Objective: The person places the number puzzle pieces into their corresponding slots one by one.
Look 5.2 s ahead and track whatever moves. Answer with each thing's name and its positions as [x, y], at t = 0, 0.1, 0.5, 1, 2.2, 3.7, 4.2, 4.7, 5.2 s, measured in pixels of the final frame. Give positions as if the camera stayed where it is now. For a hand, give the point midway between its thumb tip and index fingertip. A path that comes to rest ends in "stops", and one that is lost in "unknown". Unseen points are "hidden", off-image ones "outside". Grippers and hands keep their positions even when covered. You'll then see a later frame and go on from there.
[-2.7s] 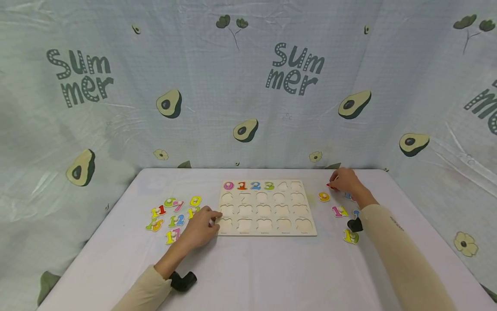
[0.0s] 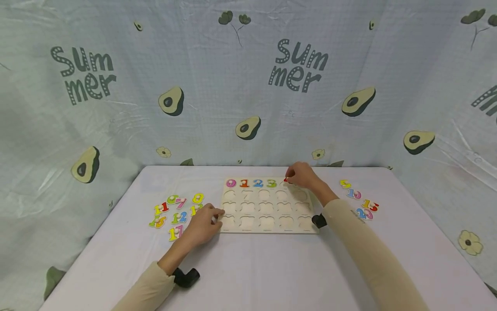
yellow number 5 puzzle piece: [346, 184] [346, 184] [346, 184] [346, 184] [346, 184] [346, 185] [345, 185] [340, 178] [321, 172]
right hand: [283, 179] [282, 179] [281, 181] [281, 182] [280, 182] [343, 183] [342, 183] [337, 176] [319, 171]

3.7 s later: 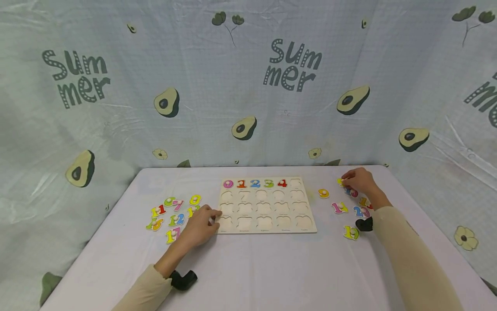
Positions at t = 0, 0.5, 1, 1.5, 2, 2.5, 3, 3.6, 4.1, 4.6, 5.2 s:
yellow number 5 puzzle piece: [342, 182] [341, 182] [336, 176] [317, 170] [299, 171] [292, 176] [293, 180] stops
right hand: [340, 181] [339, 181] [334, 174] [315, 170] [297, 171] [289, 174] [290, 178] [292, 181] stops

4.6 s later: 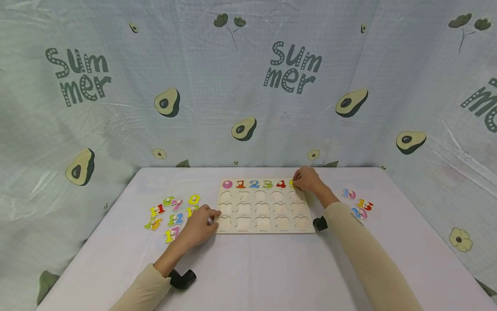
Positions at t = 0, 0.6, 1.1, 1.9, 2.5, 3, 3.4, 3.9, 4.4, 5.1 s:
green number 6 puzzle piece: [168, 201] [168, 201] [168, 201] [168, 201] [169, 199] [169, 198] [173, 188] [199, 179] [222, 184] [226, 194]
left hand: [216, 219] [216, 219] [214, 219] [166, 191] [168, 198] [166, 195] [170, 188] [195, 179] [218, 184] [223, 194]
right hand: [291, 183] [291, 184] [294, 192] [302, 222] stops

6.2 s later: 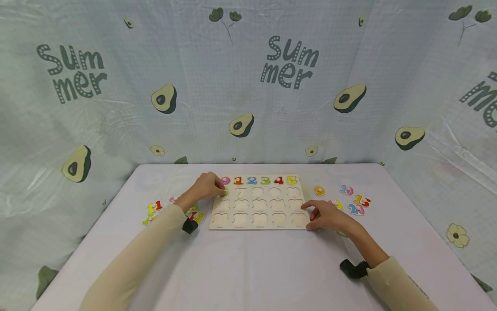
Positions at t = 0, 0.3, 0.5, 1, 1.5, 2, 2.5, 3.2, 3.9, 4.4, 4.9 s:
pink number 7 puzzle piece: [173, 200] [173, 200] [173, 200] [173, 200] [174, 201] [174, 201] [175, 198] [198, 183] [237, 186] [242, 191] [242, 191]
left hand: [221, 192] [219, 187] [211, 183] [183, 180] [171, 198] [174, 198] [174, 196] [198, 181] [236, 184] [241, 189] [241, 190]

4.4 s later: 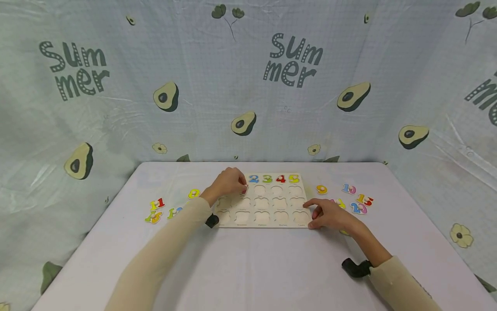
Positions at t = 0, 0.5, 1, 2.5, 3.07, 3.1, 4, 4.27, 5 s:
left hand: [243, 188] [243, 188] [243, 189] [229, 179] [201, 182] [200, 183] [193, 190] stops

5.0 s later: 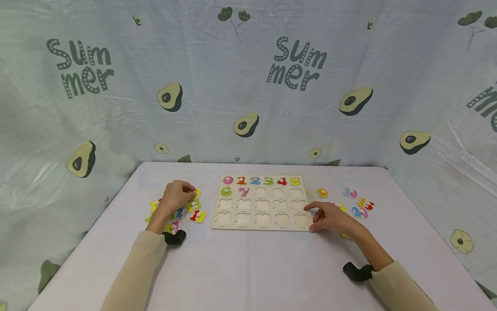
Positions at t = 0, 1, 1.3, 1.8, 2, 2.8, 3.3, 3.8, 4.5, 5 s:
yellow number 8 puzzle piece: [196, 194] [221, 187] [239, 183] [256, 185] [260, 188] stops
left hand: [193, 193] [218, 186] [235, 184] [252, 185] [257, 188] [260, 191] [259, 191] [259, 186] [226, 194] [213, 207]

